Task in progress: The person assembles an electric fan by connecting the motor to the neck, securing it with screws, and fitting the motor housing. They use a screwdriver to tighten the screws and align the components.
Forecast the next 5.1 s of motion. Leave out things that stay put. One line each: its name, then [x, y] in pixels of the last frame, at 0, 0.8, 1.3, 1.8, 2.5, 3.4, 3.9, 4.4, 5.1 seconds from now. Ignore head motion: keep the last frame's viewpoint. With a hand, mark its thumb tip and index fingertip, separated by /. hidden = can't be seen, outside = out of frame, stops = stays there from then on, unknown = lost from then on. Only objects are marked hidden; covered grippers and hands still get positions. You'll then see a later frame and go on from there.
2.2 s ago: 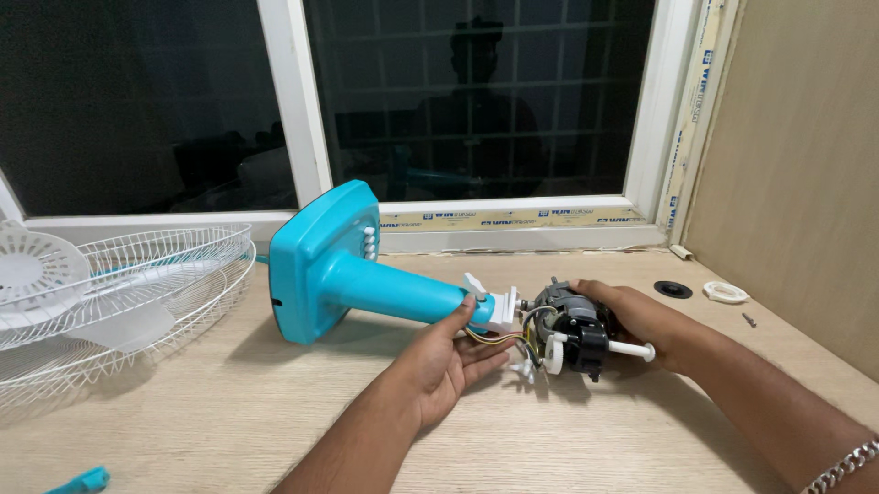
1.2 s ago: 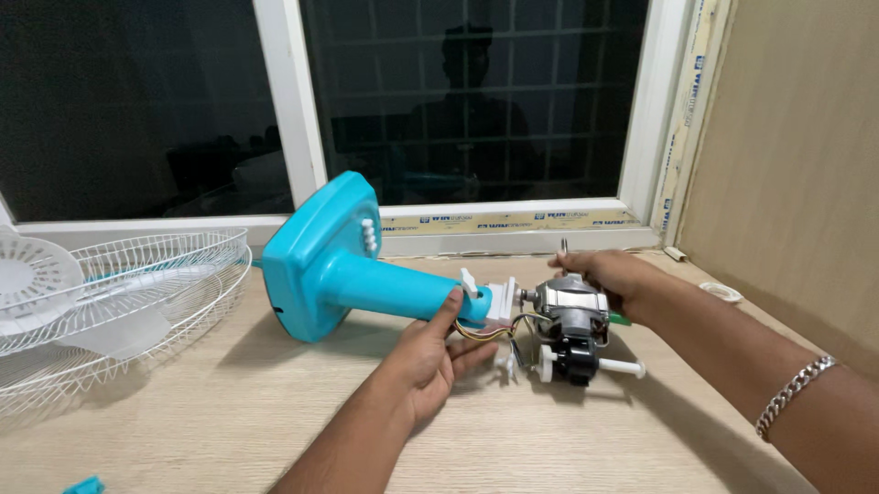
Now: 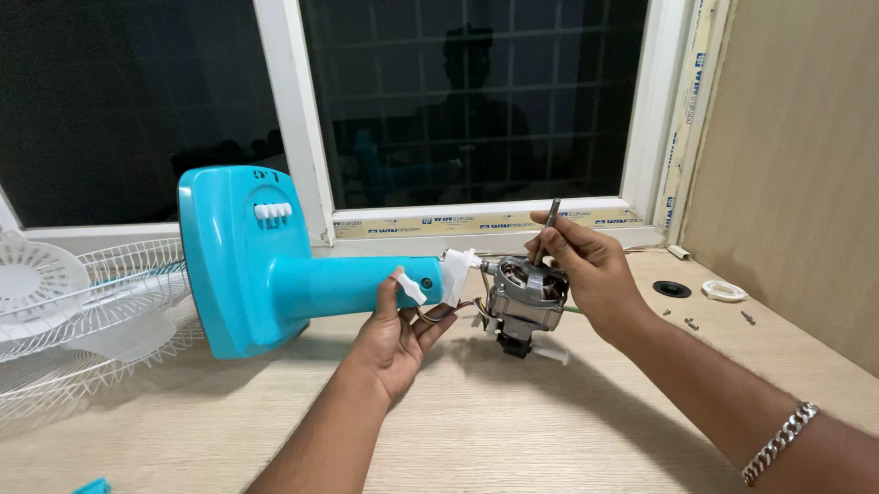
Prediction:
teal fan stand with motor: [350, 285] [371, 289] [372, 299] [381, 296] [371, 298] stops
white vented motor housing: [33, 284] [33, 284] [33, 284] [33, 284] [33, 284] [33, 284] hidden hidden [588, 226]
green-handled screwdriver: [573, 310] hidden hidden hidden [590, 307] [696, 314] [698, 313] stops
left hand: [397, 267]/[427, 283] [422, 280]/[443, 298] [433, 292]/[449, 311] [434, 294]/[450, 316] [435, 285]/[419, 294] [193, 191]/[167, 183] unknown
right hand: [547, 234]/[531, 219] [542, 238]/[528, 240] [534, 268]/[524, 275] [549, 268]/[544, 286] [603, 314]/[601, 302] [691, 307]/[711, 306] [678, 300]/[699, 300] [644, 260]/[655, 256] [599, 314]/[642, 187]

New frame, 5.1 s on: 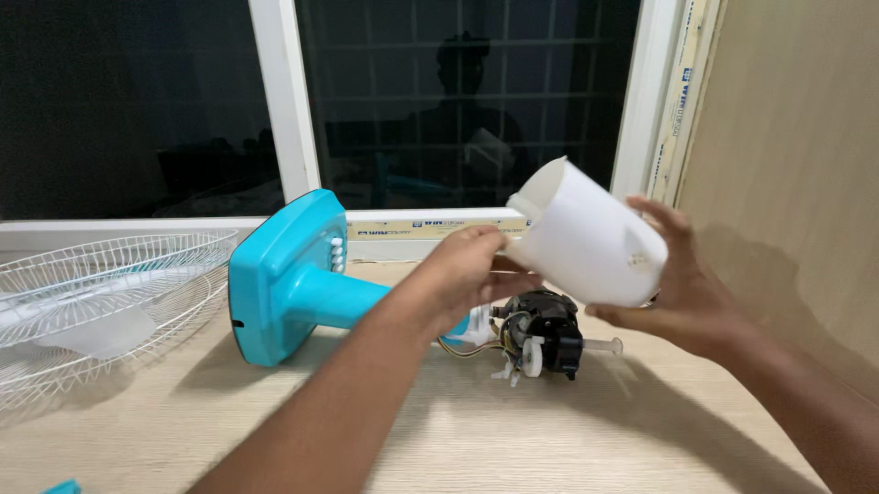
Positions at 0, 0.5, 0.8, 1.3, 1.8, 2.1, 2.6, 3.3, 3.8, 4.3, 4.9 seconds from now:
teal fan stand with motor: [360, 302] [379, 309] [377, 308] [378, 304] [372, 303] [372, 301] [368, 296] [371, 298] [371, 299] [368, 296] [353, 294]
white vented motor housing: [588, 236] [645, 256] [655, 253] [651, 250] [674, 270] [668, 309] [618, 314] [609, 314] [611, 313] [605, 311] [618, 313]
left hand: [510, 234]/[522, 244] [535, 407]/[560, 317] [522, 385]/[562, 323] [549, 376]/[563, 317] [534, 345]/[545, 291] [541, 336]/[543, 286] [536, 342]/[510, 242] [423, 297]/[385, 318] [419, 277]/[455, 311] [428, 278]/[458, 304] [408, 262]/[445, 275]
right hand: [595, 322]/[640, 198] [717, 233]/[676, 237] [723, 238]/[672, 252] [703, 241]/[668, 257] [734, 244]/[686, 270] [716, 257]/[692, 311] [655, 268]/[647, 326] [651, 278]/[641, 325] [651, 275]/[642, 326] [645, 276]/[640, 323] [665, 296]/[672, 304]

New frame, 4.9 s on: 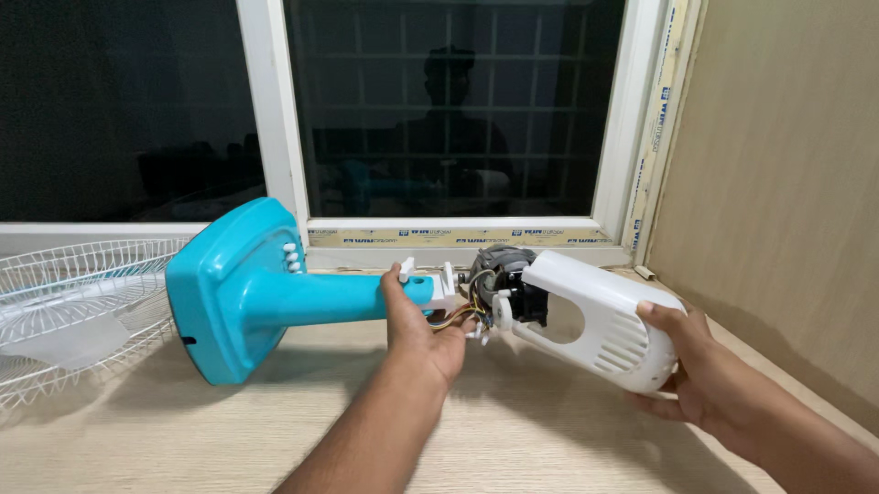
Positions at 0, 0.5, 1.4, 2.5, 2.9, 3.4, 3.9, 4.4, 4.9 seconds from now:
teal fan stand with motor: [336, 299] [339, 301] [360, 292] [345, 302] [358, 281] [358, 284] [347, 283] [356, 259] [355, 269]
white vented motor housing: [600, 320] [584, 331] [556, 326] [531, 329] [528, 330] [524, 337] [515, 339] [533, 309] [537, 283]
left hand: [392, 267]/[431, 281] [401, 270]/[435, 293] [423, 275]/[440, 287] [386, 282]/[437, 288] [389, 270]/[459, 264] [387, 268]/[449, 278] [378, 262]/[448, 254] [393, 243]/[474, 252] [391, 237]/[465, 254]
right hand: [645, 304]/[653, 311] [614, 329]/[665, 323] [559, 323]/[624, 319] [567, 319]/[559, 344] [557, 295]/[535, 332] [554, 308]/[574, 278] [545, 315]/[568, 287] [571, 300]/[593, 266] [618, 274]/[541, 278]

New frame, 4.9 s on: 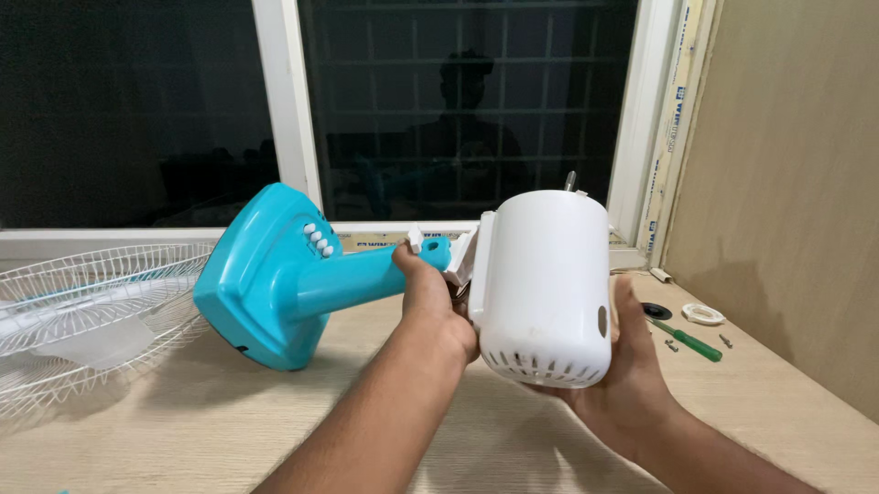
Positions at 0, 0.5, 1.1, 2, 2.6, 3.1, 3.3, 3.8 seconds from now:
teal fan stand with motor: [364, 276] [375, 266] [354, 279] [368, 259] [367, 303] [362, 300] [363, 302] [353, 305]
white vented motor housing: [544, 288] [539, 270] [547, 288] [568, 276] [557, 288] [560, 305] [562, 306] [566, 319]
left hand: [399, 244]/[472, 260] [401, 236]/[480, 248] [409, 238]/[471, 251] [435, 234]/[468, 253] [432, 271]/[466, 293] [426, 266]/[456, 287] [428, 269]/[458, 287] [413, 262]/[442, 278]
right hand: [625, 279]/[549, 283] [597, 258]/[543, 273] [557, 312]/[609, 274] [600, 292]/[619, 254] [571, 315]/[626, 272] [573, 305]/[616, 294] [570, 305]/[621, 305] [581, 329]/[640, 310]

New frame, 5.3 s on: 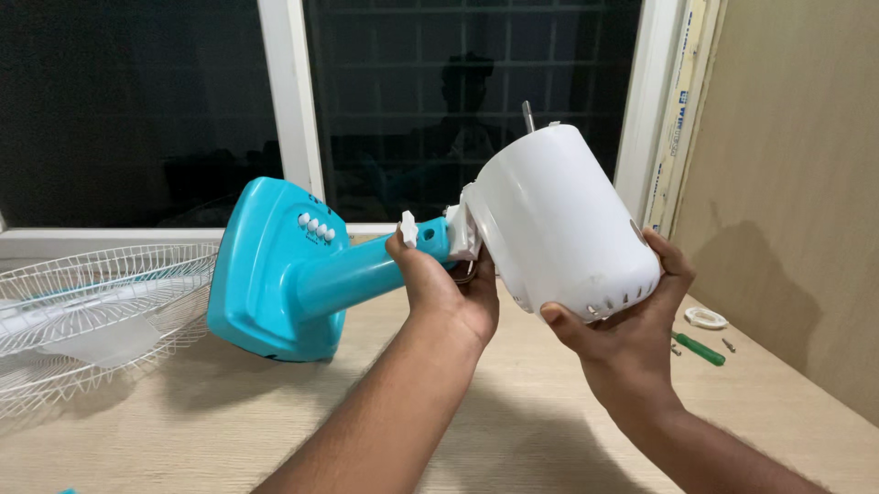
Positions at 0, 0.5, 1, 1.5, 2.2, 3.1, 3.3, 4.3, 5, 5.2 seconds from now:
teal fan stand with motor: [360, 272] [366, 285] [379, 279] [398, 274] [411, 271] [417, 267] [414, 267] [415, 277] [409, 279] [406, 278]
white vented motor housing: [562, 224] [558, 276] [547, 294] [555, 293] [531, 339] [532, 340] [532, 335] [540, 356] stops
left hand: [389, 232]/[448, 235] [409, 247]/[471, 265] [433, 242]/[490, 274] [588, 325]/[497, 273] [521, 393]/[467, 298] [511, 420]/[475, 303] [508, 417]/[477, 302] [442, 284]/[412, 305] [424, 263]/[432, 279] [421, 268]/[431, 282]
right hand: [541, 305]/[641, 238] [634, 278]/[573, 274] [590, 293]/[552, 307] [606, 291]/[548, 305] [600, 291]/[567, 303] [607, 283]/[581, 287] [610, 276]/[581, 284] [600, 280]/[583, 320] [577, 302]/[574, 323] [599, 296]/[579, 314]

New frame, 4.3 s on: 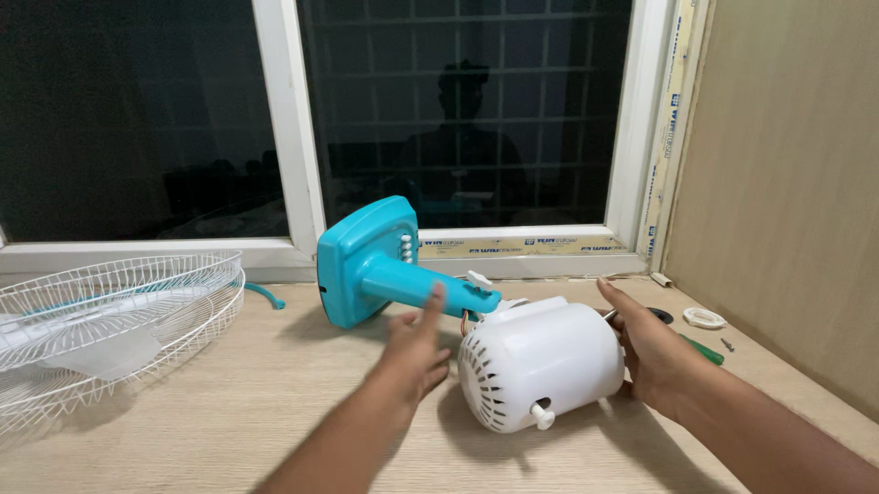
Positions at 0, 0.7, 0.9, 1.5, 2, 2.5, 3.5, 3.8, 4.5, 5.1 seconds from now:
teal fan stand with motor: [415, 285] [409, 287] [406, 287] [380, 281] [369, 286] [354, 295] [336, 300] [353, 298] [367, 285] [382, 271]
white vented motor housing: [541, 364] [534, 364] [539, 367] [546, 311] [538, 312] [538, 334] [498, 335] [517, 343] [521, 343] [495, 379]
left hand: [442, 292]/[412, 314] [424, 271]/[432, 287] [420, 276]/[431, 290] [361, 257]/[418, 275] [402, 262]/[411, 280] [396, 274]/[409, 289] [345, 291]/[370, 300] [359, 289]/[386, 298] [362, 277]/[407, 284] [374, 261]/[414, 268]
right hand: [600, 287]/[584, 327] [578, 309]/[575, 330] [600, 303]/[580, 321] [596, 224]/[580, 231] [588, 267]/[579, 268] [576, 328]/[562, 314] [512, 323]/[528, 305] [549, 324]/[540, 308] [580, 342]/[569, 289] [590, 322]/[535, 285]

